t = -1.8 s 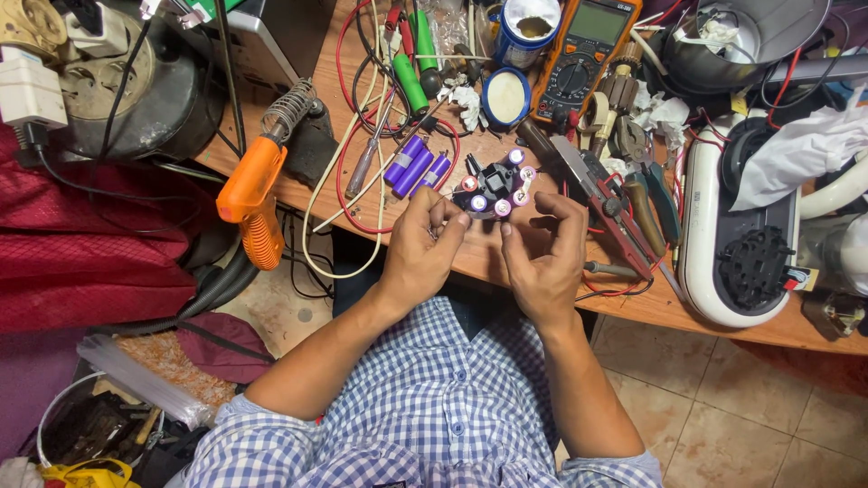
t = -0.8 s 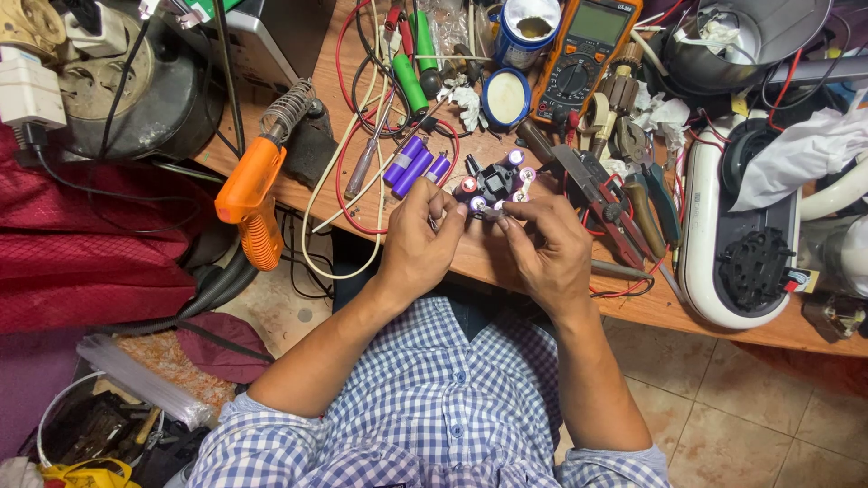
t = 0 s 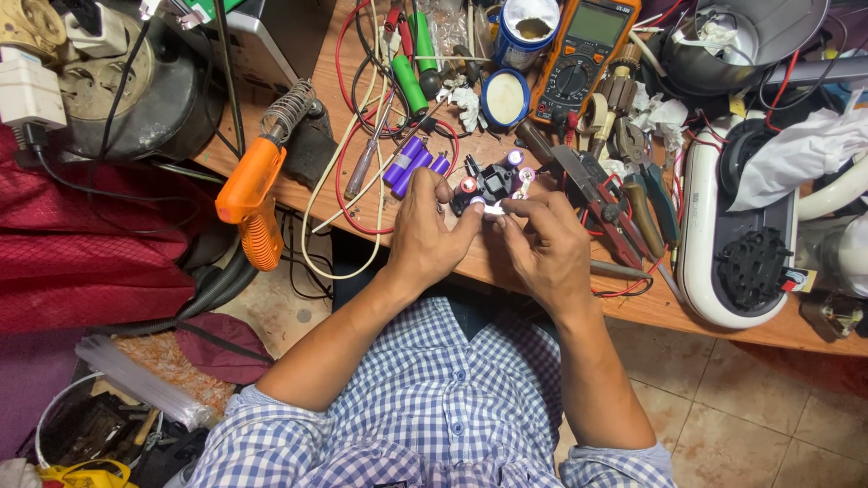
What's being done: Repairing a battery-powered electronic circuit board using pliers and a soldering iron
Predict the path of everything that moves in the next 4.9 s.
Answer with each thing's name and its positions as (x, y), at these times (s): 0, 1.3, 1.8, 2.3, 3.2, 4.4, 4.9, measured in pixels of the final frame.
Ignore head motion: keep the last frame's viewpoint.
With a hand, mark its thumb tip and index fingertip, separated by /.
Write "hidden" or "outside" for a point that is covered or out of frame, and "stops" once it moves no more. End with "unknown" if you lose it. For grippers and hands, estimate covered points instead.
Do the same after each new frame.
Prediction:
orange soldering iron: (254, 179) (254, 179) (254, 179) (248, 176) (603, 255) (565, 290) (566, 288)
small metal strip: (494, 210) (480, 241) stops
left hand: (477, 206)/(445, 195) (417, 219)/(431, 215) (353, 246)/(397, 218) (413, 250)/(425, 244) (423, 264)/(431, 251) (443, 224)/(446, 217) (443, 220)/(446, 213)
right hand: (501, 218)/(501, 205) (489, 248)/(490, 245) (311, 271)/(308, 227) (228, 260)/(245, 214) (578, 342)/(577, 251) (544, 312)/(552, 287) (547, 311)/(555, 286)

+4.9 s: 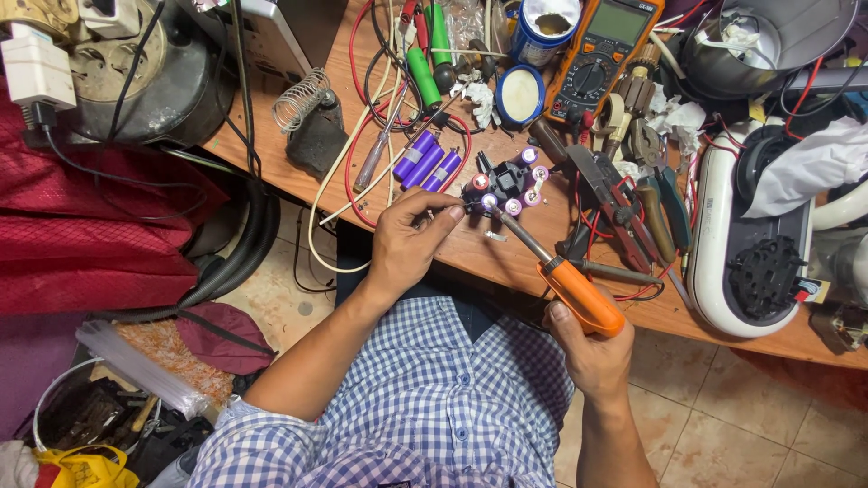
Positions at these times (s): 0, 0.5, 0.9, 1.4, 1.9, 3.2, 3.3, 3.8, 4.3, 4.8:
orange soldering iron: (576, 290) (576, 290) (576, 291) (580, 291) (576, 292) (576, 292) (575, 293) (588, 285) (394, 250) (305, 214)
thin solder wire: (471, 206) (470, 203) (470, 203) (470, 203) (472, 206) (473, 206) (473, 206) (453, 204) (360, 181) (294, 194)
left hand: (456, 216)/(459, 209) (457, 213)/(459, 208) (458, 212)/(460, 208) (459, 214)/(461, 209) (461, 216)/(462, 209) (461, 216)/(462, 209) (461, 217)/(464, 208) (444, 214)/(447, 205) (348, 195)/(348, 184) (270, 203)/(274, 196)
right hand: (556, 312)/(564, 287) (554, 311)/(563, 289) (554, 313)/(563, 290) (558, 310)/(565, 286) (551, 313)/(560, 291) (552, 312)/(562, 288) (552, 312)/(559, 292) (570, 311)/(573, 279) (391, 337)/(387, 250) (279, 289)/(290, 214)

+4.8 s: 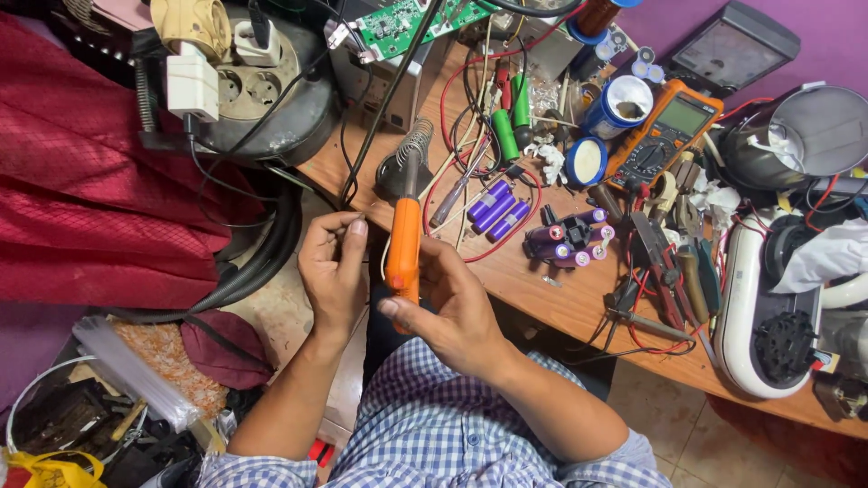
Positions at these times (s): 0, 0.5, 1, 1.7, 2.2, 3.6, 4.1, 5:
orange soldering iron: (404, 241) (385, 185) (411, 200) stops
battery pack in black holder: (570, 239) (570, 239) (570, 239) (570, 239) (570, 239) (595, 236) (583, 236) (586, 236)
red utility knife: (659, 271) (659, 271) (659, 271) (678, 261) (693, 257) (706, 295) stops
thin solder wire: (395, 222) (331, 229) (461, 329) hidden hidden hidden hidden hidden
left hand: (362, 226)/(364, 219) (318, 248)/(314, 243) (444, 338)/(444, 321) (526, 266)/(537, 262) (543, 267)/(543, 254) (559, 264)/(592, 238) (576, 276)/(592, 245) (580, 274)/(594, 252)
right hand: (379, 308)/(394, 240) (363, 232)/(382, 184) (449, 283)/(440, 255) (666, 254)/(684, 236) (688, 274)/(690, 255) (628, 268)/(623, 257) (621, 267)/(621, 264) (619, 270)/(625, 268)

